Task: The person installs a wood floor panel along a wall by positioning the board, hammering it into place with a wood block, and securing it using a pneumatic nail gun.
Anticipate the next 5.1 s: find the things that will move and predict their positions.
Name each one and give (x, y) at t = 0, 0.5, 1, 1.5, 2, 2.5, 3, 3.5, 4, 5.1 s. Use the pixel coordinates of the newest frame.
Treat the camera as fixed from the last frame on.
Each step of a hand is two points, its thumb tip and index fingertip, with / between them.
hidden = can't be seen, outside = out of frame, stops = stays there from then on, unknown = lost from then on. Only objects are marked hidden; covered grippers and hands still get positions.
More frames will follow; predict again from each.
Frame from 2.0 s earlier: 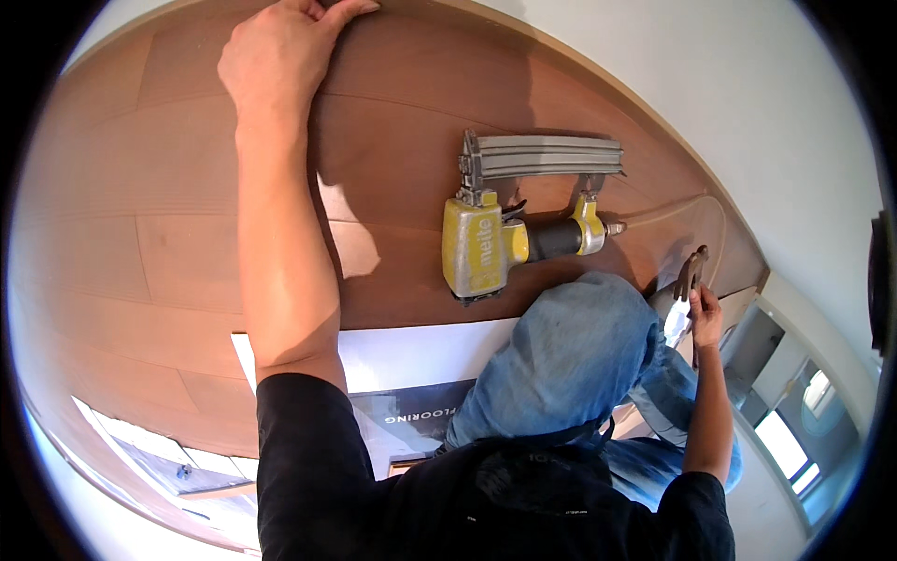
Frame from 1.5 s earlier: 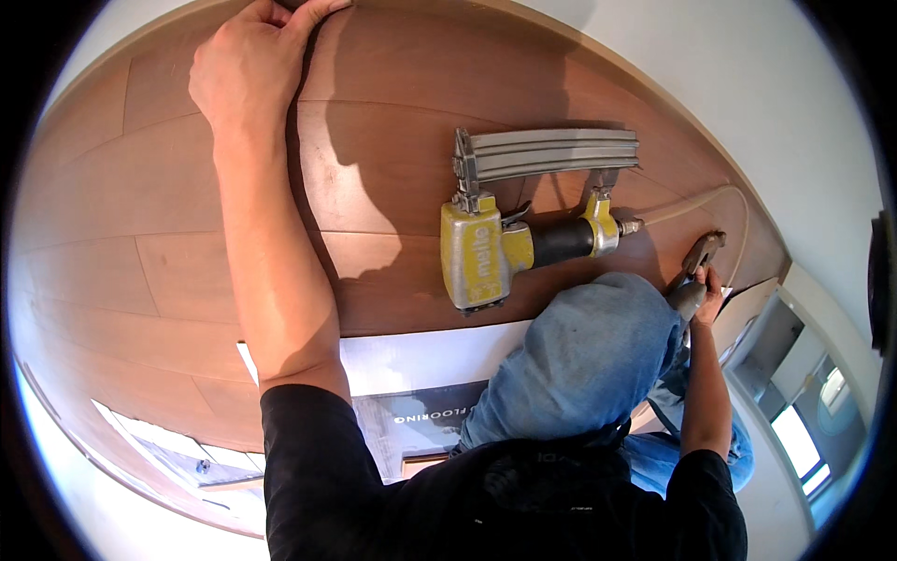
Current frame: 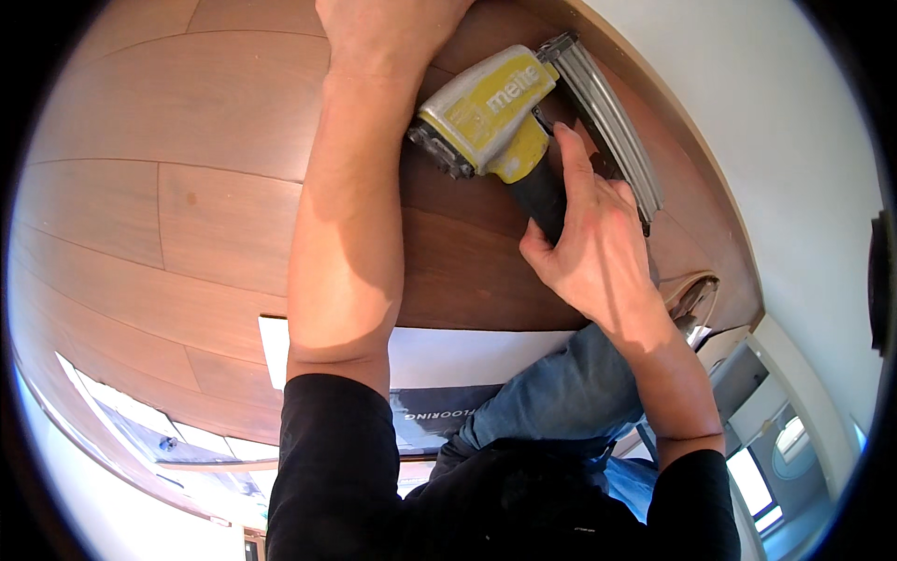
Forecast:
yellow pneumatic nail gun: (533, 133) (527, 131) (527, 127) (526, 144) (515, 192) stops
claw hammer with wooden handle: (691, 299) (691, 299) (691, 299) (691, 299) (691, 299) (691, 299) (691, 299) (691, 299) (698, 296) (629, 148)
right hand: (551, 225)/(568, 128) (551, 222)/(561, 127) (547, 221)/(558, 131) (544, 237)/(565, 141) (568, 195)/(588, 168) (581, 42)/(597, 84) (611, 51)/(616, 96) (608, 41)/(613, 82) (706, 316)/(710, 310) (616, 150)/(621, 106)

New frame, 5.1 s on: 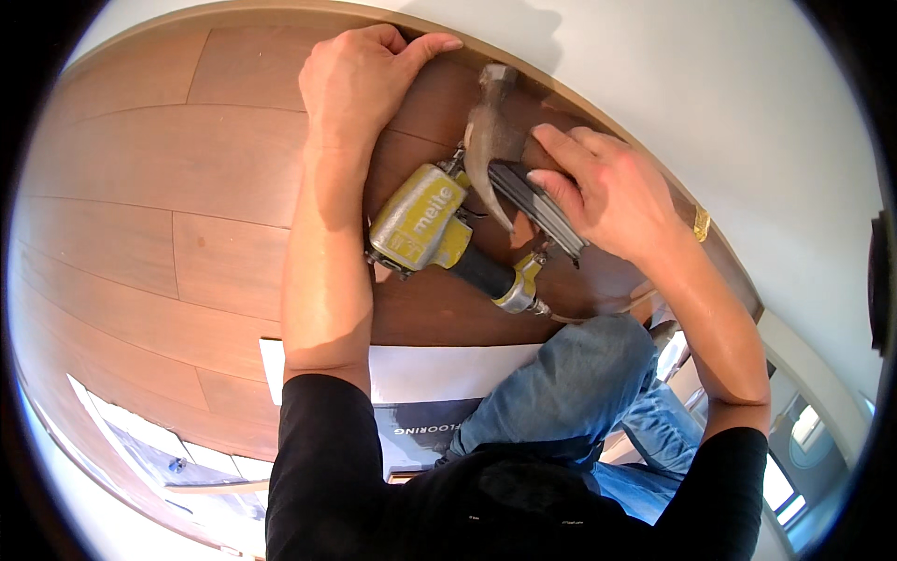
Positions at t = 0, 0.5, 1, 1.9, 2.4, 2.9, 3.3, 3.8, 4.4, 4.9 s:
yellow pneumatic nail gun: (457, 224) (457, 224) (457, 224) (454, 213) (708, 324) (726, 430) (670, 442) (631, 438) (627, 435) (627, 427)
claw hammer with wooden handle: (558, 171) (562, 196) (514, 279) (481, 268) (687, 318) (700, 454) (661, 444) (612, 444) (602, 438) (606, 430)
thin beige air hose: (617, 311) (617, 311) (617, 311) (617, 311) (785, 329) (721, 366) (692, 344) (629, 387) (668, 424) (721, 481)
left hand: (459, 44)/(399, 60) (460, 45)/(397, 60) (469, 61)/(409, 79) (352, 13)/(355, 62) (329, 2)/(314, 23) outside (311, 255)/(309, 262) (776, 252)/(751, 187) (706, 366)/(705, 364) (737, 479)/(734, 471)
right hand: (544, 175)/(546, 134) (554, 219)/(558, 176) (492, 305)/(498, 273) (459, 269)/(460, 204) (678, 356)/(684, 321) (700, 438)/(719, 426) (668, 434)/(669, 434) (622, 429)/(626, 434) (615, 432)/(609, 439) (618, 426)/(614, 425)

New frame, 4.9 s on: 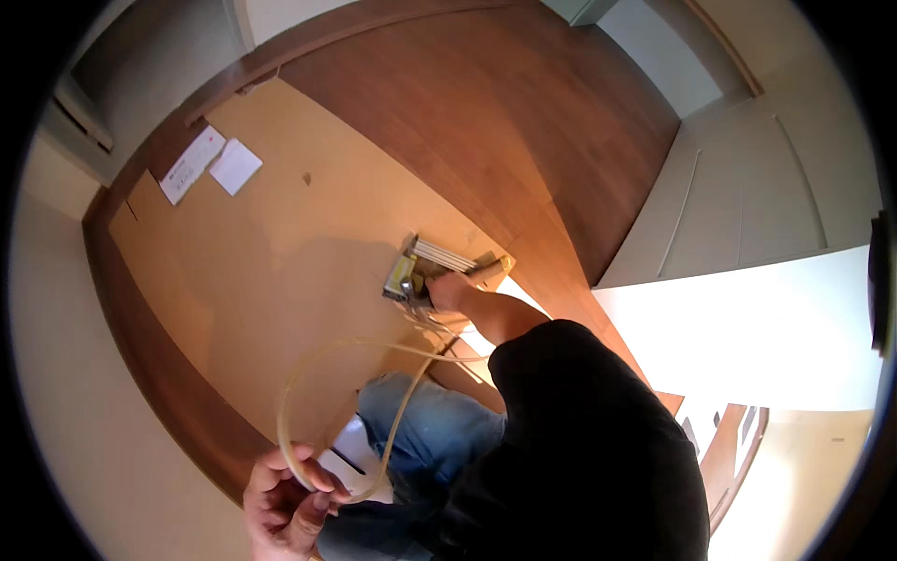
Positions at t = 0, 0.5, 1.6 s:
yellow pneumatic nail gun: (422, 269) (434, 286) (454, 304)
claw hammer with wooden handle: (451, 286) (469, 298) (483, 312)
thin beige air hose: (329, 346) (313, 306) (362, 235)
left hand: (328, 493)/(307, 447) (273, 253)/(281, 237) (317, 226)/(307, 209)
right hand: (436, 296)/(436, 283) (450, 302)/(452, 298) (463, 326)/(459, 313)

